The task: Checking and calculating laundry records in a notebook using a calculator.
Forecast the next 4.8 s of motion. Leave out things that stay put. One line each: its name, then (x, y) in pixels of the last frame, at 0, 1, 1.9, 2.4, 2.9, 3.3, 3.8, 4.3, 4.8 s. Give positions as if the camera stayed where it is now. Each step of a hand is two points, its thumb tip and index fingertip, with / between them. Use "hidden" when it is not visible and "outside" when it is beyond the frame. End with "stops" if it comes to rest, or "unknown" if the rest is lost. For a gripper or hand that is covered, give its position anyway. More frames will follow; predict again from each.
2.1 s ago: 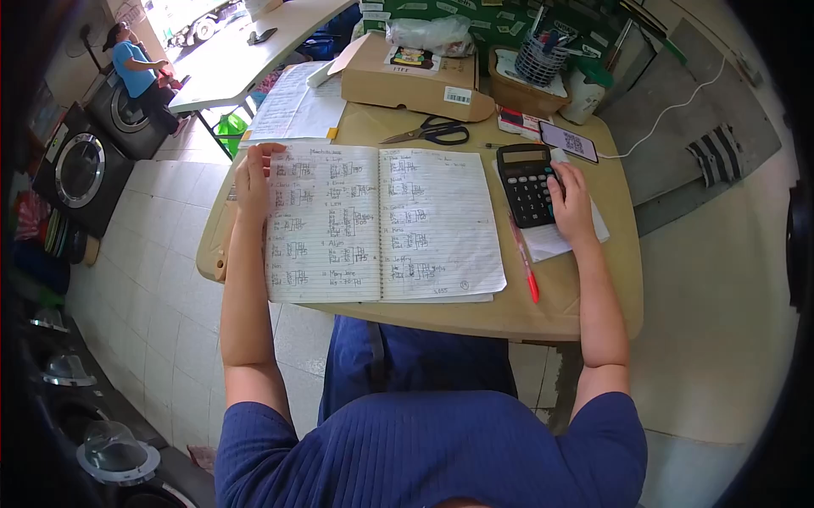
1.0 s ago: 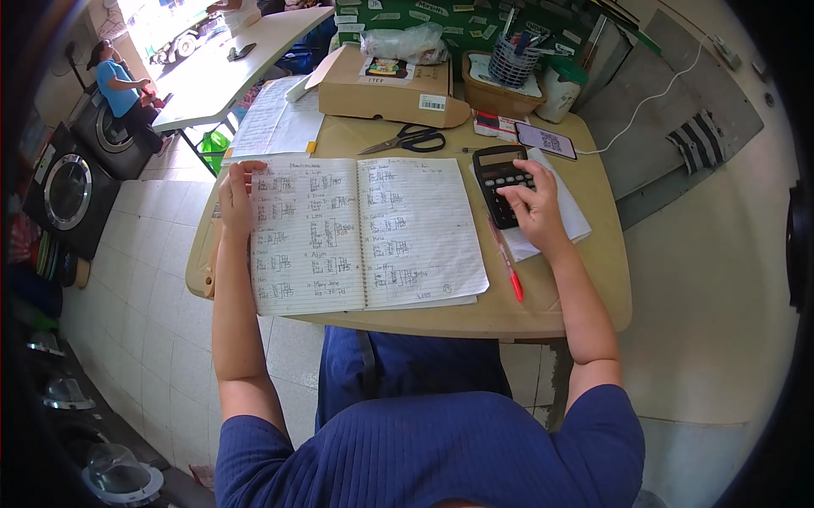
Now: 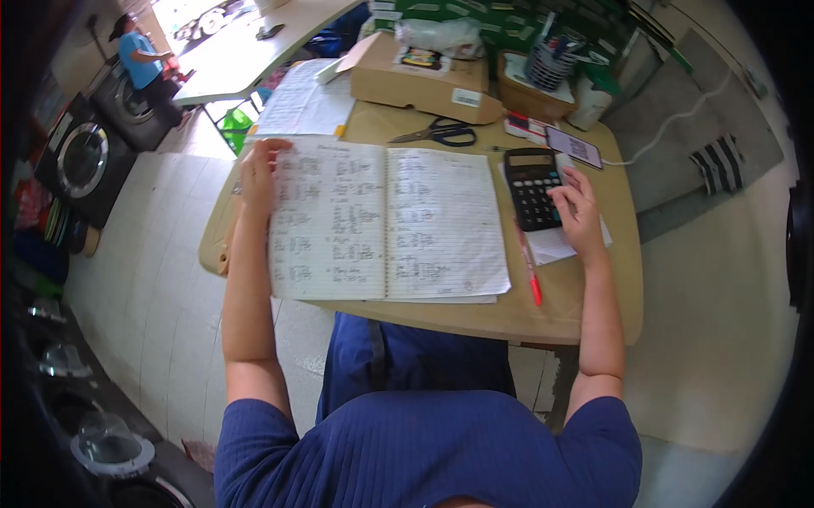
right hand: (555, 193)/(552, 192) (537, 224)/(563, 193) (542, 212)/(540, 203) (571, 208)/(563, 207) (568, 212)/(567, 215) (552, 212)/(557, 202) (537, 216)/(533, 210) (545, 207)/(539, 201) (566, 211)/(567, 226)

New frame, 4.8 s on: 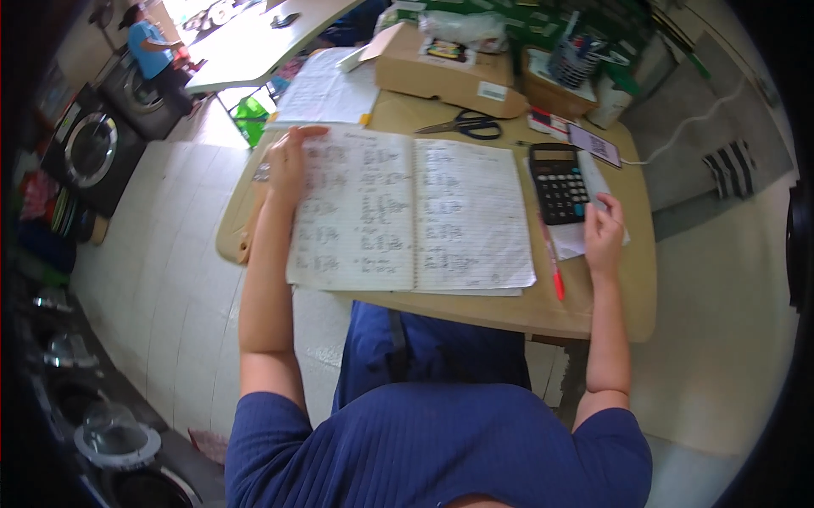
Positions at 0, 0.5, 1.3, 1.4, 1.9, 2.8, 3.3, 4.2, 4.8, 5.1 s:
right hand: (585, 207)/(585, 222) (581, 205)/(578, 201) (560, 202)/(554, 191) (561, 202)/(554, 196) (592, 204)/(585, 209) (555, 210)/(551, 204) (565, 201)/(560, 190) (585, 202)/(582, 214) (557, 207)/(553, 201) (568, 197)/(564, 193)

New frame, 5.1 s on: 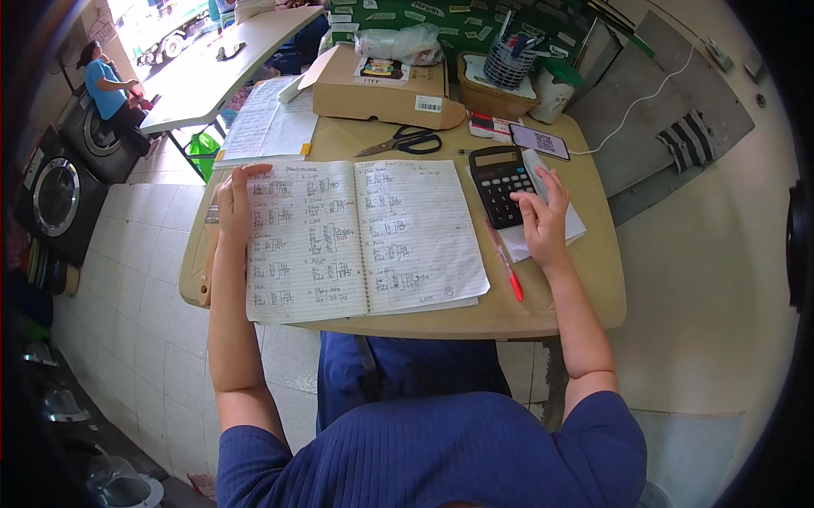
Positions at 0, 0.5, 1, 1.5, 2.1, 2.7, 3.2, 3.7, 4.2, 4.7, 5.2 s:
left hand: (235, 166)/(265, 170) (237, 164)/(267, 169) (236, 164)/(268, 169) (236, 163)/(266, 167) (235, 165)/(265, 171) (236, 164)/(267, 169) (236, 163)/(266, 169) (236, 163)/(267, 167) (238, 160)/(267, 165) (268, 169)/(273, 165) (293, 192)/(285, 171)
right hand: (519, 199)/(516, 195) (540, 199)/(538, 211) (522, 205)/(522, 200) (510, 206)/(506, 199) (535, 203)/(532, 217) (526, 202)/(528, 197) (520, 201)/(514, 200) (517, 198)/(514, 196) (543, 199)/(541, 209) (536, 202)/(537, 202) (534, 202)/(534, 202)

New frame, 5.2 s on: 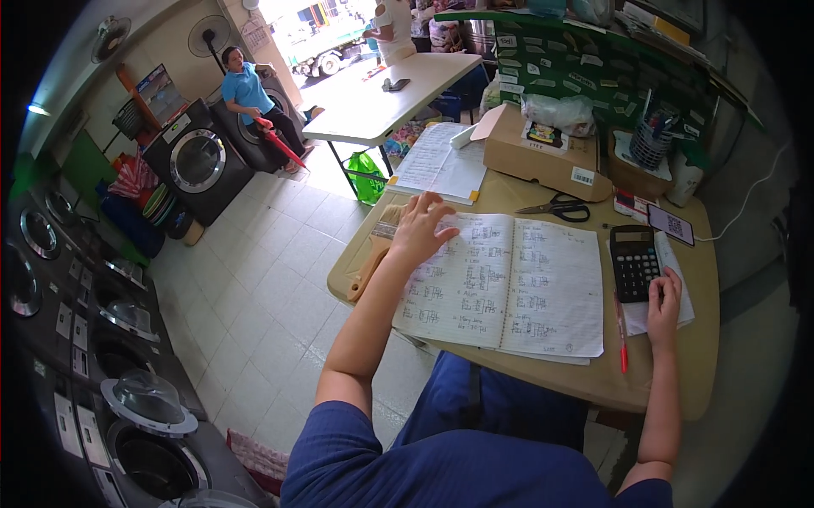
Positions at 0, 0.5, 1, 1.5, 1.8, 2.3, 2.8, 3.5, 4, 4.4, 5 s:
left hand: (453, 231)/(450, 211) (498, 333)/(500, 316) (501, 333)/(495, 325) (511, 335)/(493, 328) (503, 329)/(487, 324) (493, 328)/(480, 326) (494, 327)/(481, 326) (477, 335)/(473, 318) (463, 341)/(462, 317) (491, 324)/(484, 321) (490, 324)/(483, 321)
right hand: (655, 283)/(655, 283) (656, 283)/(655, 284) (656, 282)/(656, 283) (658, 279)/(658, 279) (654, 273)/(652, 276) (641, 279)/(638, 279) (626, 277)/(625, 269) (661, 277)/(656, 281) (648, 276)/(646, 274) (626, 267)/(624, 263) (653, 267)/(648, 277)

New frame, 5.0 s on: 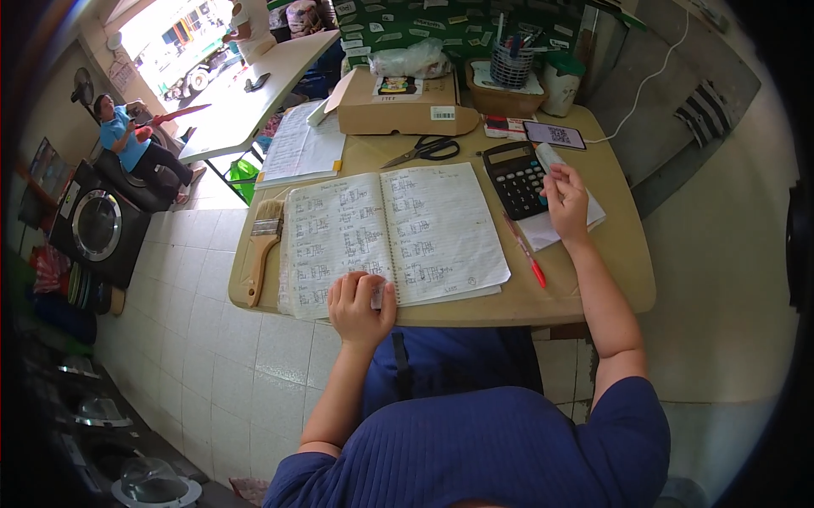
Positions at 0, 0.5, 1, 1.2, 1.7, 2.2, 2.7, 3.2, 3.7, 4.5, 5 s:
left hand: (387, 282)/(380, 282) (420, 218)/(403, 189) (447, 226)/(431, 200) (446, 227)/(431, 201) (451, 235)/(435, 203) (452, 247)/(431, 209) (450, 247)/(430, 210) unknown
right hand: (544, 178)/(543, 189) (547, 180)/(547, 183) (558, 180)/(556, 192) (556, 181)/(555, 192) (558, 180)/(554, 188) (552, 181)/(552, 179) (538, 186)/(536, 189) (515, 190)/(515, 188) (551, 179)/(548, 192) (538, 185)/(535, 187) (522, 192)/(523, 190)

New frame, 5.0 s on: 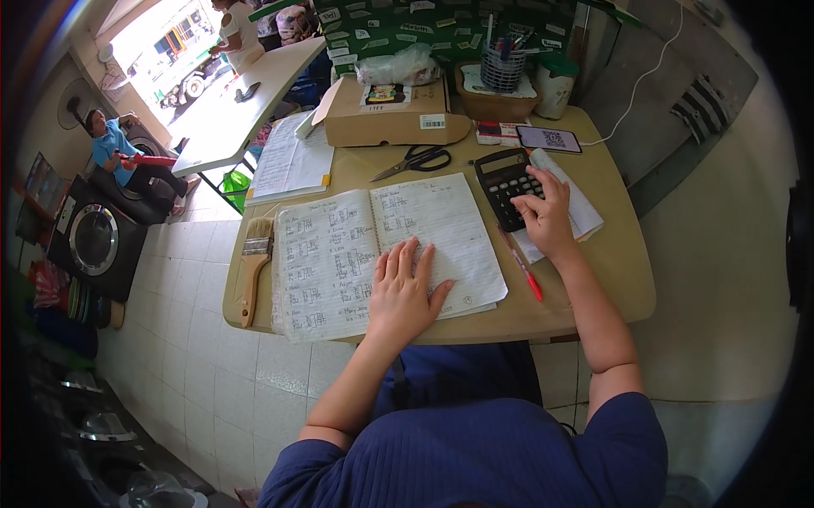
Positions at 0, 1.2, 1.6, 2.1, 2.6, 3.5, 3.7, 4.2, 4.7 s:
left hand: (448, 280)/(425, 244) (444, 281)/(433, 272) (440, 281)/(432, 279) (435, 294)/(427, 298) (434, 292)/(429, 299) (404, 290)/(407, 261) (403, 290)/(406, 259) (442, 283)/(434, 278) (447, 284)/(432, 256)
right hand: (516, 201)/(517, 199) (521, 197)/(521, 197) (531, 201)/(535, 215) (536, 196)/(539, 208) (510, 209)/(509, 207) (539, 190)/(545, 205) (536, 189)/(539, 200) (508, 208)/(509, 206) (520, 194)/(522, 199)

